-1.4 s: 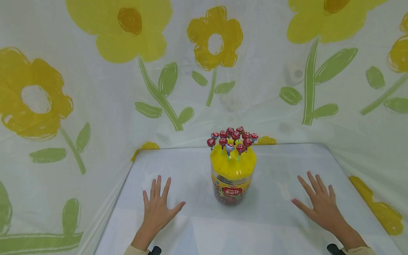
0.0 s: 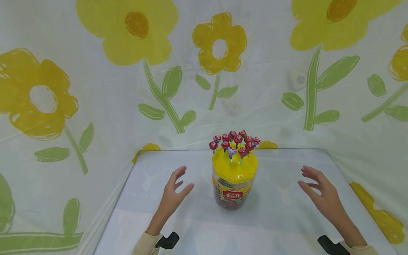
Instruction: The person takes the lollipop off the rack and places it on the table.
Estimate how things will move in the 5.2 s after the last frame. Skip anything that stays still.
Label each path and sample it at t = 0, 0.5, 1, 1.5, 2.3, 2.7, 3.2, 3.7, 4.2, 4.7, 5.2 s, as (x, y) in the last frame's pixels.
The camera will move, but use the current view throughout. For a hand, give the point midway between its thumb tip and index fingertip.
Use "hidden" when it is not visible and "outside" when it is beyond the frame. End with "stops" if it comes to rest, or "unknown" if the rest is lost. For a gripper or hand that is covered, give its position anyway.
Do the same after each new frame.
blue-wrapped lollipop: (257, 141) (257, 141) (257, 141) (257, 142) (259, 138) (265, 137) (269, 142) (268, 148) (265, 156) (262, 163) (260, 168)
left hand: (188, 177) (203, 167) (215, 160) stops
right hand: (301, 176) (288, 163) (271, 150) (257, 143) (257, 140) (263, 139) (268, 144) (267, 151) (264, 158) (261, 165) (258, 169)

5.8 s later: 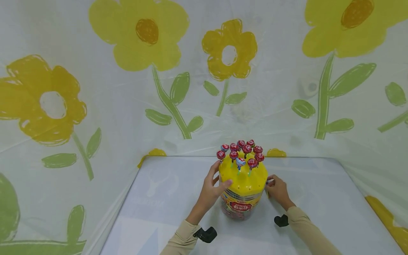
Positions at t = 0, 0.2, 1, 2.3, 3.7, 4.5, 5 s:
red lollipop with green stick: (258, 149) (258, 149) (258, 149) (258, 149) (259, 150) (267, 146) (273, 148)
right hand: (266, 184) (266, 184) (271, 172) (267, 151) (259, 152) (266, 149) (272, 151)

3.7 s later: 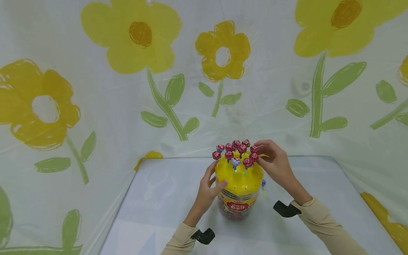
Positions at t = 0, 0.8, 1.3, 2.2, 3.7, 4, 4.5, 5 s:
red lollipop with green stick: (254, 149) (261, 145) (268, 147) (273, 158) (274, 175) (274, 178) (273, 180) (272, 181)
right hand: (254, 151) (261, 148) (266, 150) (271, 160) (274, 179) (275, 181) (273, 184) (274, 185)

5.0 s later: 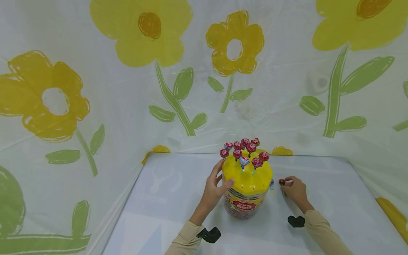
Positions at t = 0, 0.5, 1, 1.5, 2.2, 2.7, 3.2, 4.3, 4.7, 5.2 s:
red lollipop with yellow stick: (264, 157) (264, 157) (264, 157) (264, 157) (264, 157) (264, 157) (264, 157) (272, 149) (286, 154) (295, 161)
right hand: (283, 185) (285, 180) (287, 171) (285, 165) (280, 160) (276, 160) (273, 161) (273, 153) (286, 156) (294, 163)

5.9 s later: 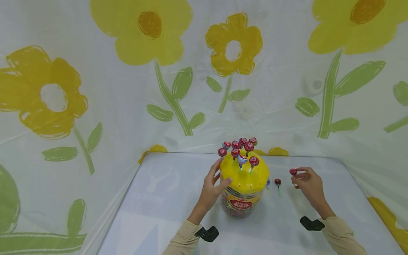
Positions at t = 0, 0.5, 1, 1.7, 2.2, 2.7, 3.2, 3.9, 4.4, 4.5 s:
red lollipop with yellow stick: (293, 171) (292, 179) (291, 183) stops
right hand: (293, 173) (293, 180) (293, 185) (295, 178) (291, 165) (285, 159) (276, 160) (254, 165) stops

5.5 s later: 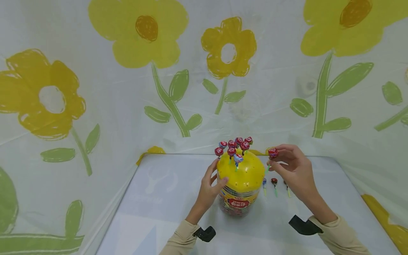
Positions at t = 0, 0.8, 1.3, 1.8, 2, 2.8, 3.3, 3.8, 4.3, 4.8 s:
red lollipop with green stick: (273, 154) (286, 157) (292, 162) (296, 167) (297, 169) (300, 176) (300, 184) stops
right hand: (272, 158) (285, 161) (291, 165) (295, 169) (296, 170) (300, 178) (302, 187) (303, 186) (299, 177) (292, 165)

